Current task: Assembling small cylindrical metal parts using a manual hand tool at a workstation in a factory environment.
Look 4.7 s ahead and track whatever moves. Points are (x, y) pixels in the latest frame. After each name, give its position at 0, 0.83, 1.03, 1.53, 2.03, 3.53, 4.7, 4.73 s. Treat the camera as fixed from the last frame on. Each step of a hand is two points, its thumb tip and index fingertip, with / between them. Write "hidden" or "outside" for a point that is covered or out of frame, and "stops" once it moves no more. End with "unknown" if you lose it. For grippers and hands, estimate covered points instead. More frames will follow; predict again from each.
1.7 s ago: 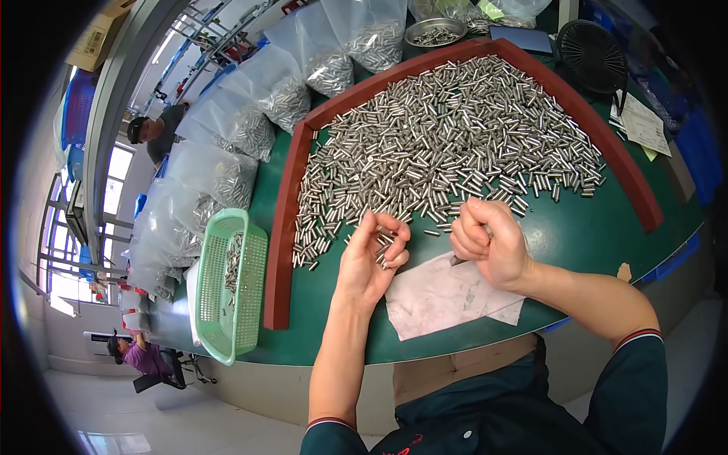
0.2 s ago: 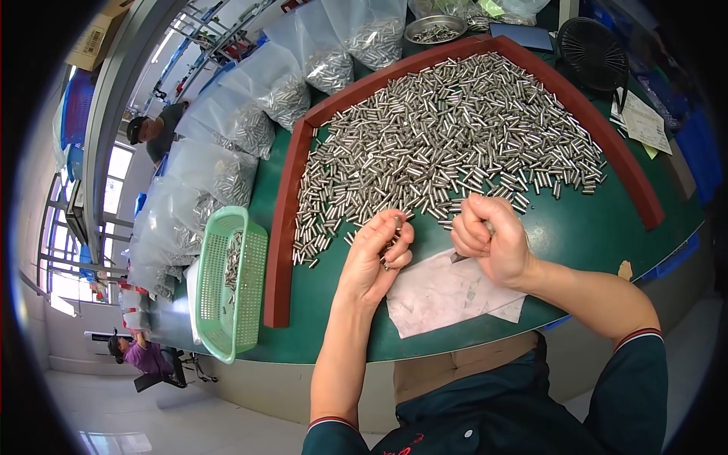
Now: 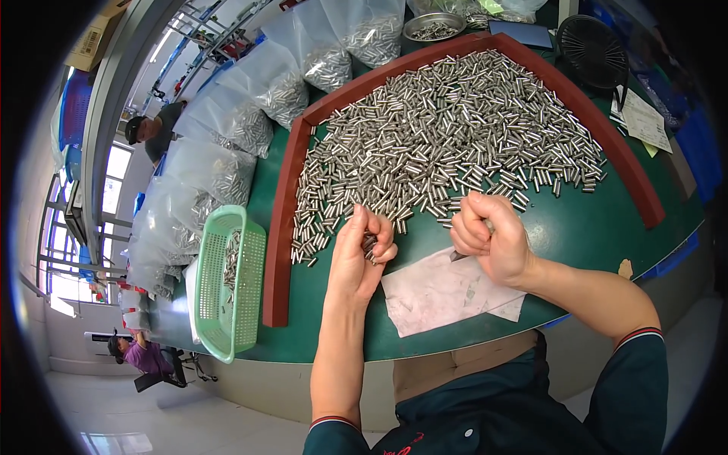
handful of small steel cylinders: (370, 245) (382, 237) (385, 241) (386, 244) (387, 241) (390, 245) (431, 264) (432, 264)
left hand: (352, 210)/(373, 221) (381, 213)/(387, 215) (385, 216)/(393, 199) (387, 220)/(393, 217) (375, 213)/(392, 221) (391, 223)/(403, 222) (434, 265)/(427, 265) (434, 265)/(427, 265)

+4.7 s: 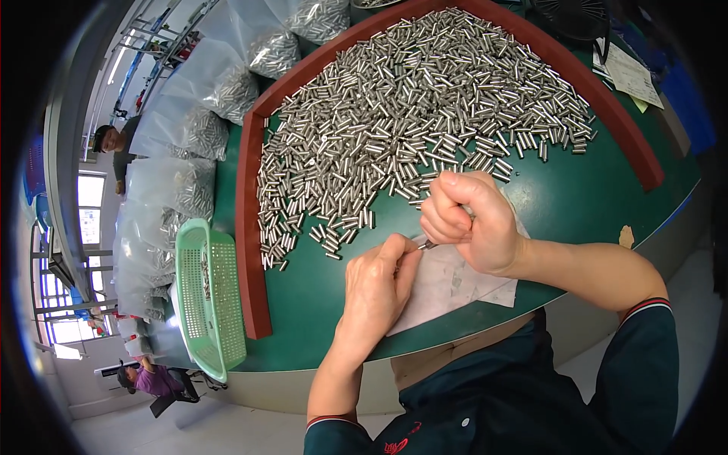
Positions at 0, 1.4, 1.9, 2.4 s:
handful of small steel cylinders: (409, 253) (371, 256) (351, 243) hidden
left hand: (413, 253)/(404, 254) (365, 231)/(381, 223) (332, 234)/(355, 226) (181, 274)/(170, 272)
right hand: (442, 174)/(470, 223) (434, 197)/(464, 236) unknown

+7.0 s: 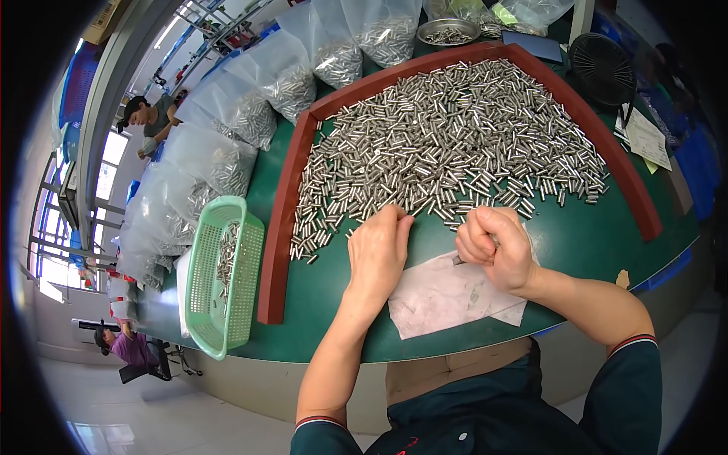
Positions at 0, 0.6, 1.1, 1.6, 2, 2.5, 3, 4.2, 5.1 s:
dark metal hand tool: hidden (459, 259) (460, 258) (461, 257) (463, 260) (462, 260) (457, 260) (478, 228) hidden
small steel cylinder: hidden (397, 227) (399, 231) (447, 267) (445, 268) (445, 268) (442, 268) (399, 234) hidden
left hand: (403, 220)/(396, 221) (392, 228)/(396, 220) (392, 230)/(400, 226) (446, 272)/(441, 262) (439, 271)/(431, 272) (439, 271)/(432, 272) (440, 271)/(433, 275) (395, 217)/(392, 223) (387, 199)/(384, 203)

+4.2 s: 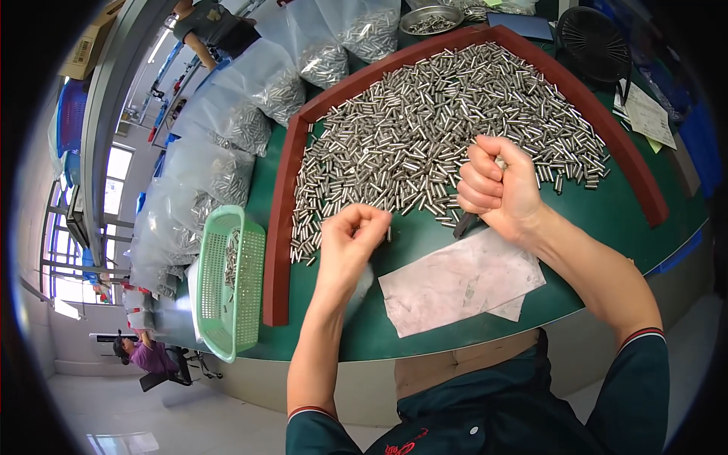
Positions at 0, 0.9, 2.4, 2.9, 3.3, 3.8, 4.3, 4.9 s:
left hand: (384, 216)/(382, 222) (375, 198)/(373, 203) (371, 203)/(365, 205) (392, 238)/(389, 231) (365, 260)/(362, 256) (278, 412)/(283, 409) (292, 414)/(286, 410) (209, 347)/(207, 338)
right hand: (477, 140)/(501, 175) (471, 187)/(491, 233) (440, 295)/(470, 285) (441, 301)/(471, 291) (445, 294)/(478, 284) (460, 300)/(484, 284) (455, 289)/(483, 272) (459, 298)/(488, 286)

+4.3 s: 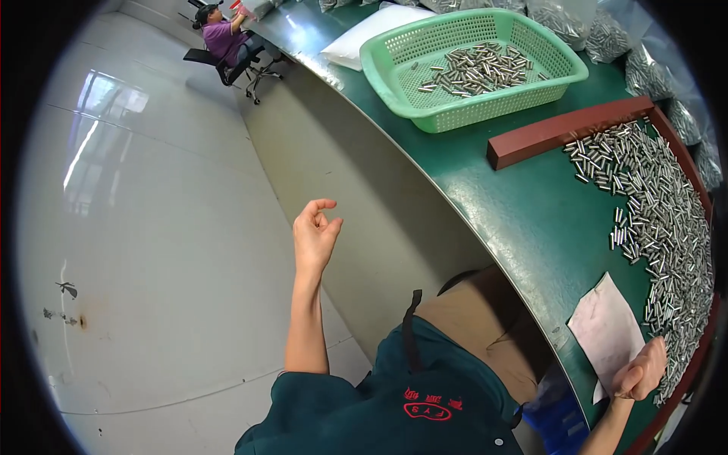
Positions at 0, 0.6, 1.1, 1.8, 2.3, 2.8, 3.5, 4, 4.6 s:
dark metal hand tool: hidden (666, 347) (670, 344) (674, 346) (669, 343) (667, 347) (651, 344) stops
small steel cylinder: hidden hidden hidden (641, 284) (637, 280) (631, 304) (622, 320) stops
left hand: (333, 219)/(331, 208) (412, 73)/(418, 65) (597, 144)/(579, 149) (639, 277)/(640, 272) (637, 278)/(636, 279) (629, 301)/(633, 296) (616, 316)/(622, 313) (616, 317)/(621, 314) (621, 312)/(625, 311)
right hand: (639, 367)/(633, 370) (629, 371)/(629, 381) (631, 357)/(636, 370) (646, 357)/(644, 371) (687, 354)/(664, 371) (688, 355)/(664, 372) (677, 334)/(655, 360) (677, 336)/(655, 361) (673, 336)/(647, 362)

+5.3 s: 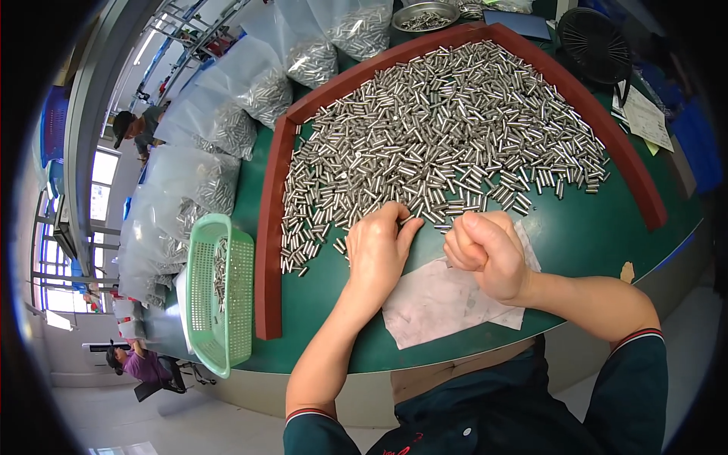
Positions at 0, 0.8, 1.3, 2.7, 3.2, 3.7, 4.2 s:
small steel cylinder: hidden (397, 230) (360, 233) (398, 226) (436, 268) stops
left hand: (413, 224)/(397, 220) (396, 235)/(396, 225) (342, 214)/(357, 213) (388, 227)/(399, 221) (431, 272)/(421, 269) (432, 276)/(417, 274) (429, 276)/(416, 275)

